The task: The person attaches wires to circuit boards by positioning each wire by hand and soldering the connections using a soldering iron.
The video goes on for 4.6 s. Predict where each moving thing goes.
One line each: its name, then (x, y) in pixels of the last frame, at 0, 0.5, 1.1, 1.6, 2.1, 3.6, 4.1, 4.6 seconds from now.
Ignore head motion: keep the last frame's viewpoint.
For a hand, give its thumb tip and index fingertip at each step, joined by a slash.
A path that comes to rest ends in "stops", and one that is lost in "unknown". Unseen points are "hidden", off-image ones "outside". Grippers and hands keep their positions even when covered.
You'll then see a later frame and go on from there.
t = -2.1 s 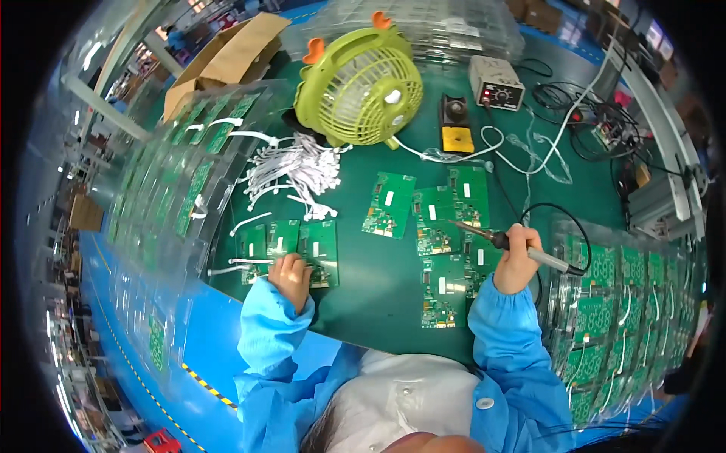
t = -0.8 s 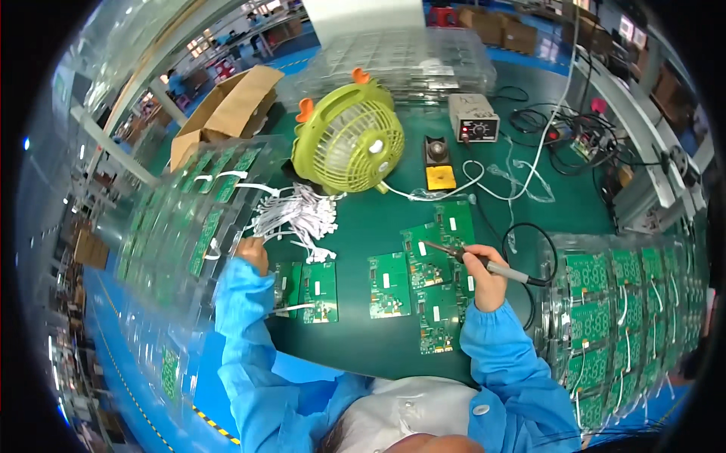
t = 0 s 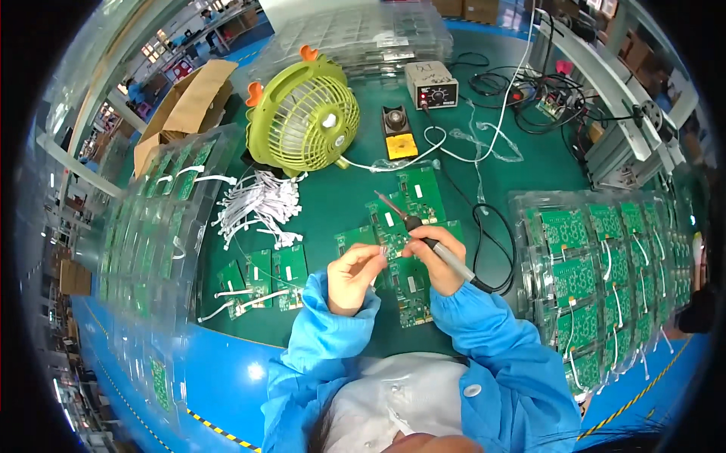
soldering iron: (431, 241) (418, 252) (414, 254) (422, 253) (423, 253) (395, 271) stops
green circuit board: (358, 246) (358, 246) (358, 246) (358, 246) (358, 246) (364, 261) stops
white connector wire: (383, 254) (386, 266) (347, 272) (342, 317) (337, 279) (352, 283) stops
thin solder wire: (261, 267) (265, 274) (251, 266) (260, 285) (243, 274) stops
green circuit board with white wire: (290, 275) (290, 275) (286, 264) (282, 281) (273, 277) (277, 282) stops
left hand: (379, 261)/(382, 251) (387, 276)/(387, 267) (348, 276)/(349, 274) (338, 315)/(339, 313) (340, 281)/(338, 275) (354, 289)/(352, 283) stops
right hand: (409, 249)/(410, 232) (393, 270)/(398, 244) (396, 261)/(395, 244) (403, 258)/(405, 253) (403, 256)/(415, 251) (382, 265)/(391, 266) stops

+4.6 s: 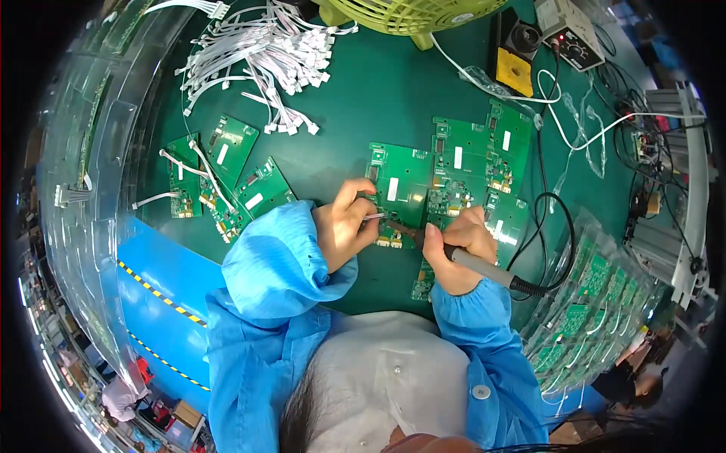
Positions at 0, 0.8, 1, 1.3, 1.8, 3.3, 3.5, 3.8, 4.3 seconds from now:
soldering iron: (446, 250) (466, 254) (470, 254) (468, 254) (466, 254) hidden (443, 242) (443, 244) (476, 250)

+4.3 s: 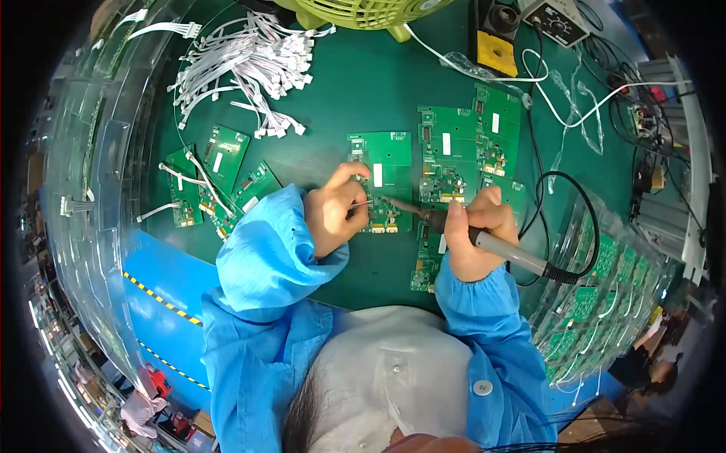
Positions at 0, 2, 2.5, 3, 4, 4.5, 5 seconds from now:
soldering iron: (470, 234) (437, 219) (435, 220) (457, 223) (434, 219) (431, 220) (428, 220)
right hand: (447, 205)/(467, 223) (414, 195)/(434, 212) (417, 197)/(433, 211) (430, 195)/(450, 214) (415, 193)/(431, 211) unknown

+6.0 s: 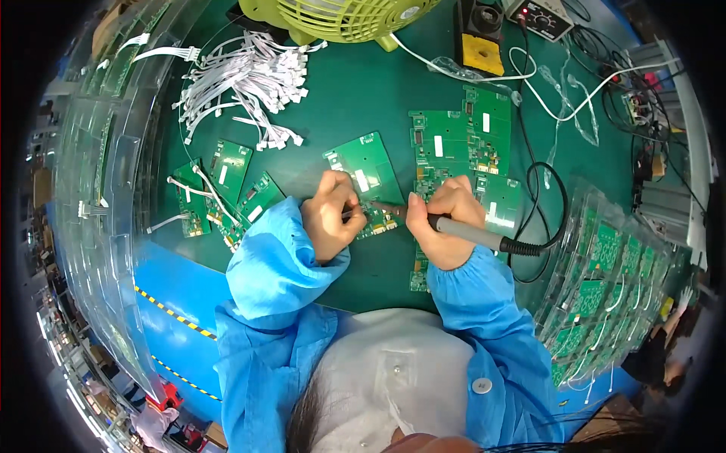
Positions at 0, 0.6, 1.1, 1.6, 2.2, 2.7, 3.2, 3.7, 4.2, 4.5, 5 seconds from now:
soldering iron: (436, 222) (509, 188) (541, 190) (539, 183) (550, 183) (552, 185) (551, 185) (555, 179) (567, 183) (570, 183) (563, 172)
thin solder wire: (211, 188) (204, 194) (243, 331) hidden hidden hidden hidden hidden hidden hidden hidden
left hand: (351, 211)/(351, 205) (352, 207)/(347, 194) outside unknown
right hand: (417, 198)/(434, 213) (502, 163)/(513, 182) (540, 160)/(544, 184) (532, 154)/(538, 179) (551, 156)/(551, 178) (555, 161)/(553, 182) (551, 159)/(547, 177) (559, 156)/(553, 178) (573, 159)/(565, 178) (575, 161)/(568, 180) (564, 149)/(558, 167)

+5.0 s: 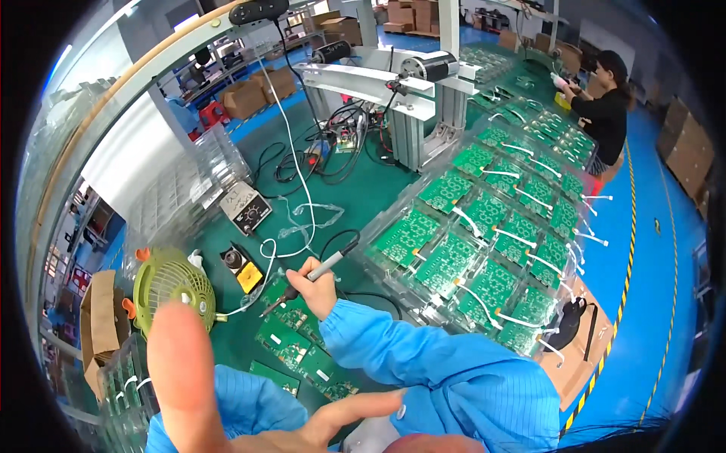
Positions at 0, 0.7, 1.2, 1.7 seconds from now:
left hand: outside/(402, 231) outside/(383, 212) (333, 320)/(291, 176) (271, 257)/(257, 223)

